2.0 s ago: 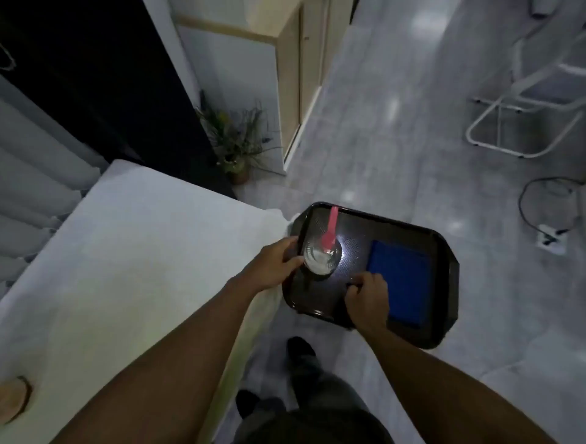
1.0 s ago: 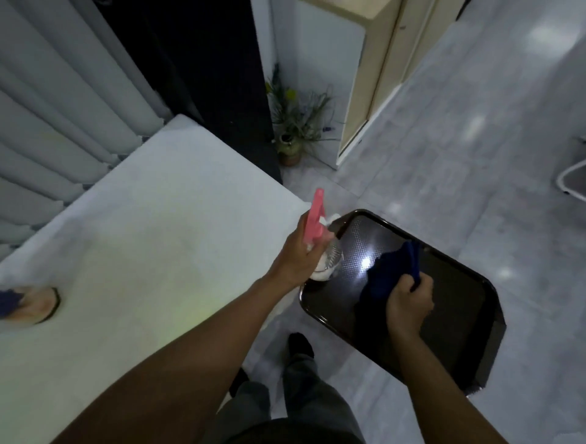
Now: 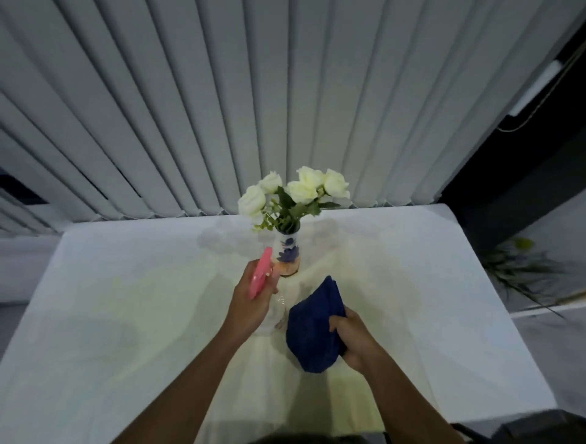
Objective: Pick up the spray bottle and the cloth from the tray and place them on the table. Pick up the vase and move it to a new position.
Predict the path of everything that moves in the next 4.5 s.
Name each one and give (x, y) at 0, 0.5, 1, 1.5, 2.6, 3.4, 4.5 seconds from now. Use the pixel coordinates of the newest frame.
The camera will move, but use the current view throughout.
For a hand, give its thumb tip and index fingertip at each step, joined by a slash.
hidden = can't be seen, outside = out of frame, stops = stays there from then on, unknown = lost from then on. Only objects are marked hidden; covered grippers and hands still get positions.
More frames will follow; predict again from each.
clear spray bottle with pink nozzle: (266, 300) (251, 305) (251, 312) (246, 295) (237, 310) (208, 290) (277, 317)
dark blue cloth: (315, 327) (322, 337) (328, 340) stops
blue and white vase with white roses: (287, 248) (287, 248) (286, 253) (286, 206) (301, 180) (306, 189) (282, 198)
left hand: (276, 270)/(274, 263) (260, 275)/(258, 269) (263, 282)/(263, 277) (259, 254)/(260, 253) (234, 257)/(252, 267) (196, 230)/(227, 226) (299, 279)/(282, 272)
right hand: (329, 332)/(317, 310) (330, 310)/(341, 297) (280, 240)/(289, 231) (270, 176)/(285, 176) (287, 146)/(299, 149) (298, 155)/(302, 154) (254, 165)/(271, 170)

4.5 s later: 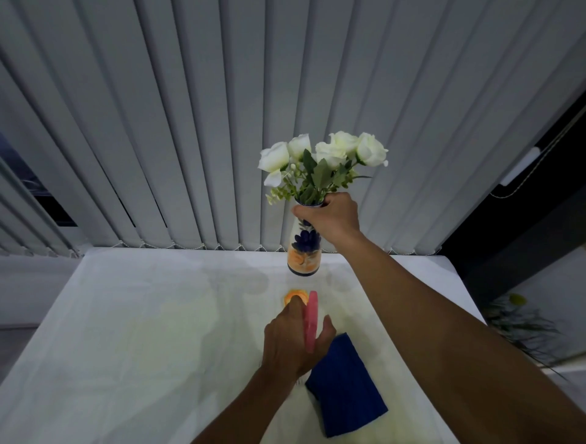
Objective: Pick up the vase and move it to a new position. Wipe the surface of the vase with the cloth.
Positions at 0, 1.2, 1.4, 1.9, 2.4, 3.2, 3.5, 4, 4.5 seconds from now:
clear spray bottle with pink nozzle: (302, 352) (235, 325) stops
dark blue cloth: (345, 386) (345, 386) (345, 386) (345, 386) (337, 382) (362, 199) (313, 270) (318, 238) (358, 323)
blue and white vase with white roses: (307, 239) (301, 289) (301, 289) (304, 287) (307, 287) (320, 236) (315, 212) (319, 202) (312, 216)
left hand: (329, 315)/(309, 308) (255, 328)/(240, 289) (254, 325)/(231, 281) (307, 300)/(293, 276) (316, 276)/(305, 266) (328, 187)/(314, 193) (323, 157)/(308, 171) (338, 158)/(321, 173) (327, 158)/(308, 168)
right hand: (295, 209)/(307, 214) (295, 275)/(305, 276) (296, 277)/(304, 274) (330, 327)/(342, 300) (344, 369)/(347, 372) (348, 215)/(346, 193) (319, 300)/(301, 276) (321, 260)/(311, 229) (365, 311)/(355, 305)

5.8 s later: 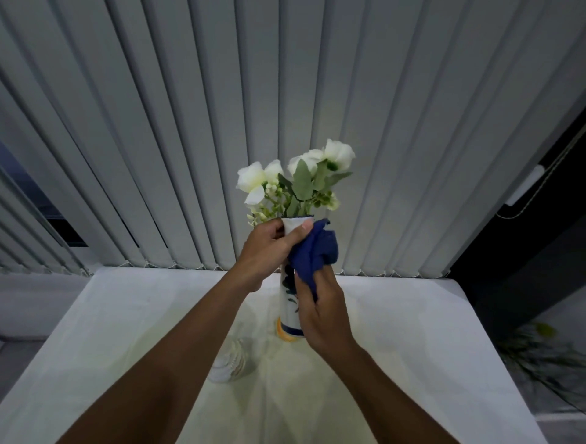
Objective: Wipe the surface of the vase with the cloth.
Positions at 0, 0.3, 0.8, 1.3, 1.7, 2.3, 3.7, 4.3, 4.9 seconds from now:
dark blue cloth: (314, 254) (317, 330) (314, 341) (336, 254) (318, 315) (319, 335) (309, 295) (291, 306) (324, 329)
blue and white vase with white roses: (292, 277) (296, 270) (299, 286) (306, 287) (293, 281) (305, 278) (292, 274) (299, 265) (305, 274)
left hand: (311, 221)/(310, 227) (299, 217)/(307, 222) (320, 231)/(319, 233) (310, 236)/(312, 243) (295, 231)/(301, 233) (301, 231)/(311, 230) (295, 228)/(299, 235) (302, 224)/(307, 231) (302, 225)/(316, 224)
right hand: (301, 279)/(300, 256) (329, 299)/(310, 291) (322, 312)/(314, 317) (327, 267)/(323, 275) (308, 336)/(314, 304) (323, 290)/(305, 295) (298, 314)/(310, 277) (290, 329)/(286, 295) (341, 306)/(324, 296)

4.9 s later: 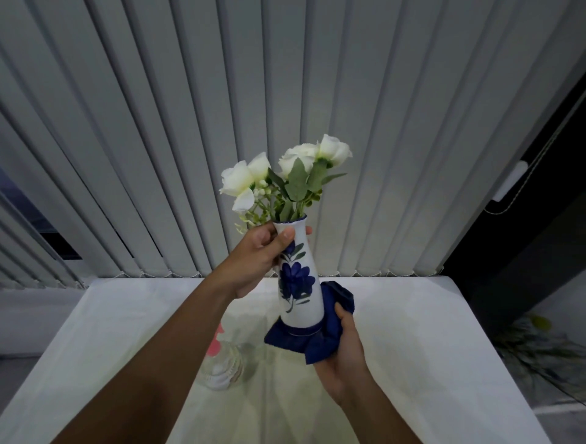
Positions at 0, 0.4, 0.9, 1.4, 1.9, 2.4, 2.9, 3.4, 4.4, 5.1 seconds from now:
dark blue cloth: (318, 330) (319, 337) (337, 294) (297, 253) (288, 281) (322, 330) (335, 308) (290, 340) (338, 397) (340, 409)
blue and white vase with white roses: (297, 276) (296, 280) (293, 269) (288, 275) (290, 273) (300, 276) (295, 287) (292, 275) (293, 306) (291, 321)
left hand: (292, 228)/(306, 227) (303, 225)/(297, 220) (281, 225)/(286, 228) (286, 229)/(294, 236) (291, 229)/(296, 235) (289, 227)/(301, 225) (307, 235)/(311, 233) (296, 220)/(297, 226) (303, 293)/(296, 277) (300, 313)/(293, 297)
right hand: (334, 306)/(318, 297) (326, 324)/(314, 321) (345, 277)/(339, 300) (286, 278)/(287, 257) (297, 298)/(291, 265) (333, 302)/(314, 297) (336, 281)/(326, 304) (282, 376)/(282, 337) (343, 375)/(343, 400) (347, 385)/(344, 407)

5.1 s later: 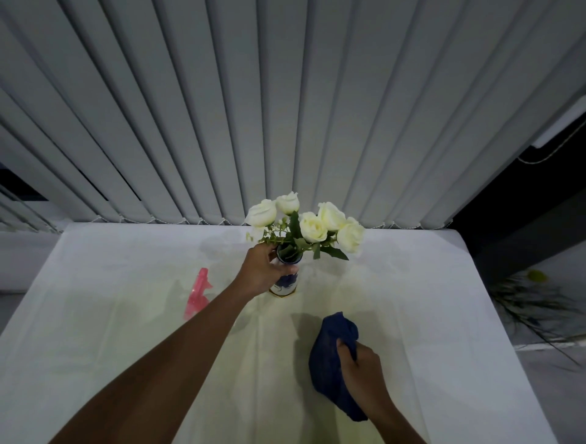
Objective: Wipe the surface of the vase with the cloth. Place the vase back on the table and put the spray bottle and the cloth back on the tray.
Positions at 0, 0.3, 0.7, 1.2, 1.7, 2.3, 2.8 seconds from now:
clear spray bottle with pink nozzle: (200, 307) (200, 307) (200, 307) (220, 322) (453, 417) outside outside
dark blue cloth: (334, 364) (326, 365) (302, 361) (309, 360) outside outside outside
left hand: (297, 270)/(290, 252) (266, 263)/(263, 262) (176, 323)/(200, 297) (225, 319)/(232, 309) (445, 397)/(449, 395) outside outside
right hand: (343, 342)/(338, 363) (334, 341)/(331, 363) (310, 338)/(308, 362) (325, 341)/(316, 362) outside outside outside

